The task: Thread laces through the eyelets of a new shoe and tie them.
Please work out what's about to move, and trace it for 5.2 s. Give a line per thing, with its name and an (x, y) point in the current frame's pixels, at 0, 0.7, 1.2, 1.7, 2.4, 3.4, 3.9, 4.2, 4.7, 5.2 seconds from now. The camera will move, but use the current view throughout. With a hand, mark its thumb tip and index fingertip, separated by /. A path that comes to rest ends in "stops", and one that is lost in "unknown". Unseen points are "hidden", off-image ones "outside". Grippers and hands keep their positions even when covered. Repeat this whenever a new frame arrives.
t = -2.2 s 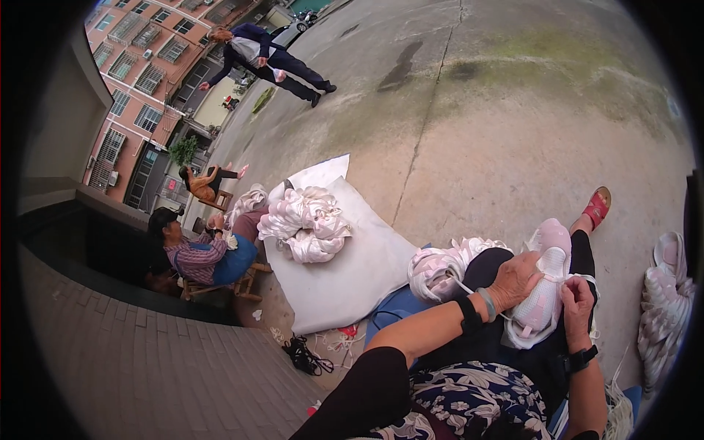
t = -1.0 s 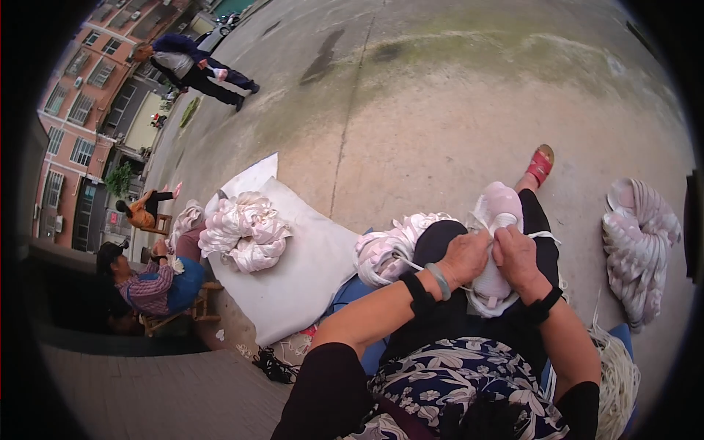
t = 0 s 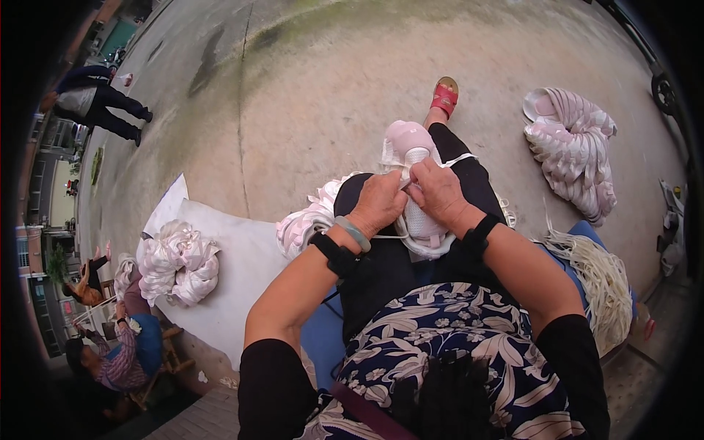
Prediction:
white shoelace: (409, 172) (427, 172) (420, 173) (427, 179) (426, 177) (429, 186) (424, 188) (422, 183) (423, 180) (428, 182)
left hand: (400, 190)/(400, 182) (408, 182)/(408, 182) (396, 182)/(386, 178) (401, 178)/(398, 168) (407, 162)/(409, 153) (397, 145)/(401, 153) (397, 172)/(390, 172) (412, 180)/(397, 161) (422, 184)/(392, 138) (427, 182)/(395, 137)
right hand: (412, 187)/(417, 177) (415, 187)/(412, 179) (572, 243)/(574, 244) (484, 209)/(488, 199) (448, 204)/(448, 201) (538, 272)/(540, 269) (528, 292)/(528, 287) (465, 209)/(467, 193) (431, 201)/(437, 171) (436, 191)/(440, 171)

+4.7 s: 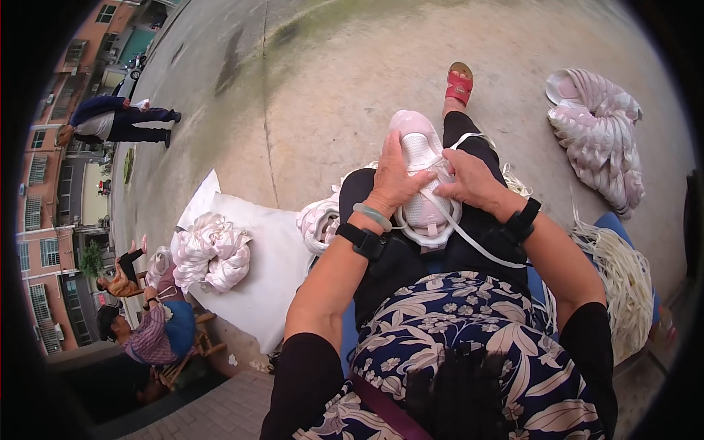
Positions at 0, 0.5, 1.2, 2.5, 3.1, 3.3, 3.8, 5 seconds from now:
pink and white shoe upper: (422, 179) (425, 181) (425, 175) (428, 169) (428, 164) (429, 161) (434, 160) (429, 173)
white shoelace: (430, 170) (435, 172) (439, 163) (440, 151) (443, 155) stops
left hand: (430, 174)/(398, 129) (434, 173)/(401, 129) (433, 167)/(401, 127) (446, 162)/(444, 159) (450, 161)/(442, 162) (458, 167)/(460, 156) (462, 166)/(452, 168) (98, 322)/(96, 329)
right hand: (437, 191)/(445, 161) (444, 182)/(447, 161) (445, 174)/(450, 158) (441, 166)/(452, 161) (455, 155)/(452, 160) (452, 147)/(455, 156) (455, 147)/(458, 149) (472, 143)/(475, 146)

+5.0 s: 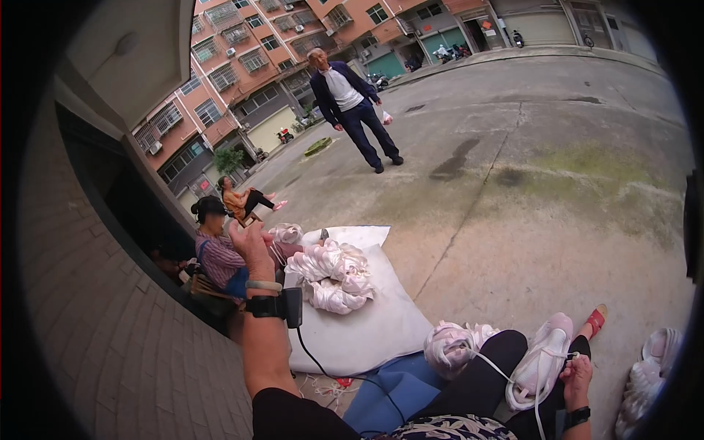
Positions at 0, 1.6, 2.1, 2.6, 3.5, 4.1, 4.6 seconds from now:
left hand: (260, 220)/(244, 216) (544, 376)/(541, 373) (543, 377)/(544, 371) (548, 397)/(552, 390) (555, 367)/(555, 364) (555, 365)/(556, 362) (521, 349)/(515, 352)
right hand: (578, 357)/(578, 360) (557, 355)/(556, 355) (557, 355)/(556, 357) (561, 362)/(561, 363) (559, 368)/(562, 365) (560, 362)/(562, 362) (563, 370)/(570, 352)

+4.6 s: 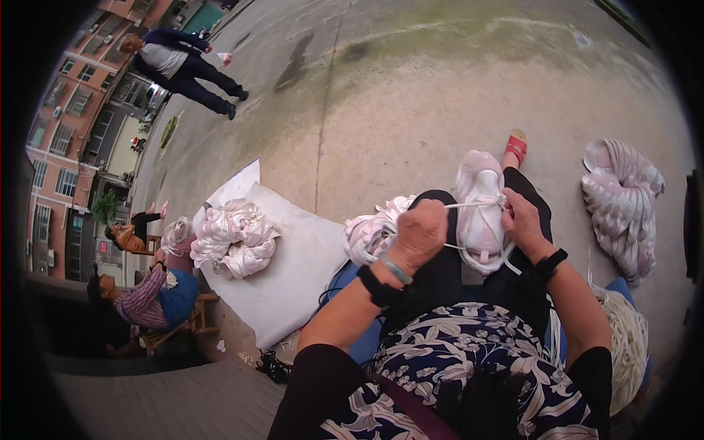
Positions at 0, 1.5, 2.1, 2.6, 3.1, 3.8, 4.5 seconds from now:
white shoelace: (477, 203) (475, 199) (473, 213) (482, 204) (483, 204) (475, 209) (489, 231)
left hand: (443, 213)/(439, 219) (231, 242)/(246, 254) (283, 238)/(294, 245) (271, 243)/(278, 244) (274, 243)/(283, 247) (224, 306)/(233, 311) (180, 430)/(191, 431)
right hand: (507, 212)/(505, 191) (485, 186)/(487, 190) (507, 209)/(510, 205) (506, 192)/(506, 190) (505, 199)/(506, 198) (493, 199)/(492, 194) (502, 257)/(508, 235)

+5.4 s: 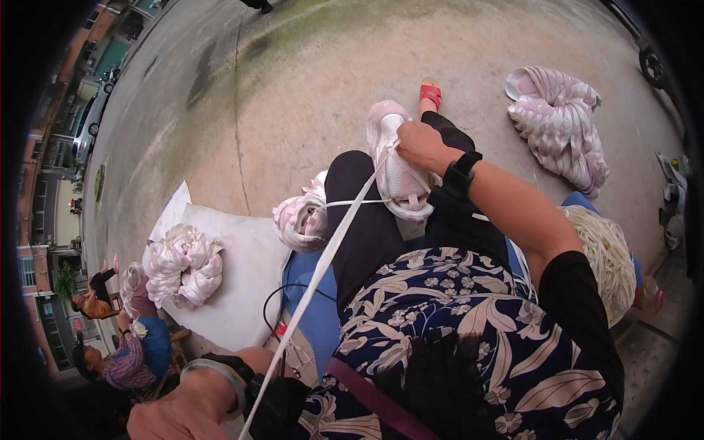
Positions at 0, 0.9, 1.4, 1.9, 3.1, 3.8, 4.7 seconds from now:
white shoelace: (386, 157) (408, 152) (396, 147) (407, 151) (408, 148) (435, 127) (450, 186)
left hand: outside (173, 437)/(171, 431) (258, 174)/(265, 159) (329, 146)/(342, 145) (407, 161)/(419, 168) (455, 162)/(450, 128) (468, 232)/(458, 241)
right hand: (401, 148)/(406, 147) (465, 214)/(455, 198) (669, 133)/(664, 114) unknown

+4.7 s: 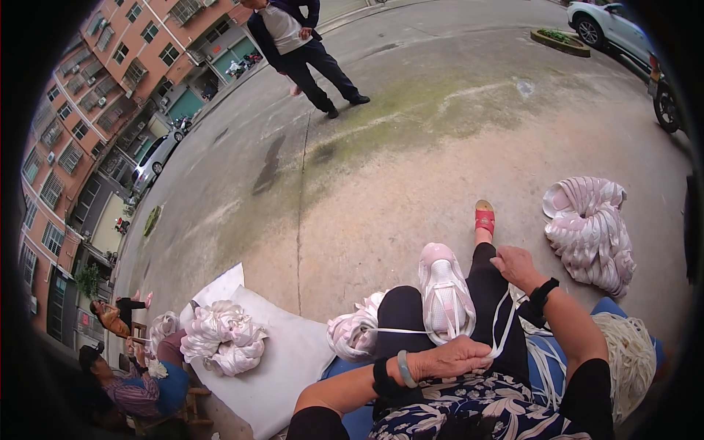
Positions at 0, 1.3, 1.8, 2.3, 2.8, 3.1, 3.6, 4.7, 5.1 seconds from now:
white shoelace: (484, 319) (450, 291) (446, 293) (459, 299) (454, 303) (457, 315) (443, 293) stops
left hand: (490, 360)/(482, 366) (443, 312)/(440, 312) (443, 314)/(441, 312) (490, 344)/(483, 345) (500, 350)/(501, 347) (446, 345)/(452, 341) (341, 313)/(339, 314) (429, 297)/(430, 290) (424, 305)/(425, 305)
right hand: (493, 262)/(502, 260) (457, 303)/(469, 291) (459, 305)/(470, 296) (469, 296)/(469, 295) (446, 308)/(442, 299) (479, 323)/(485, 315) (533, 282)/(539, 281) (466, 297)/(465, 287) (470, 299)/(472, 295)

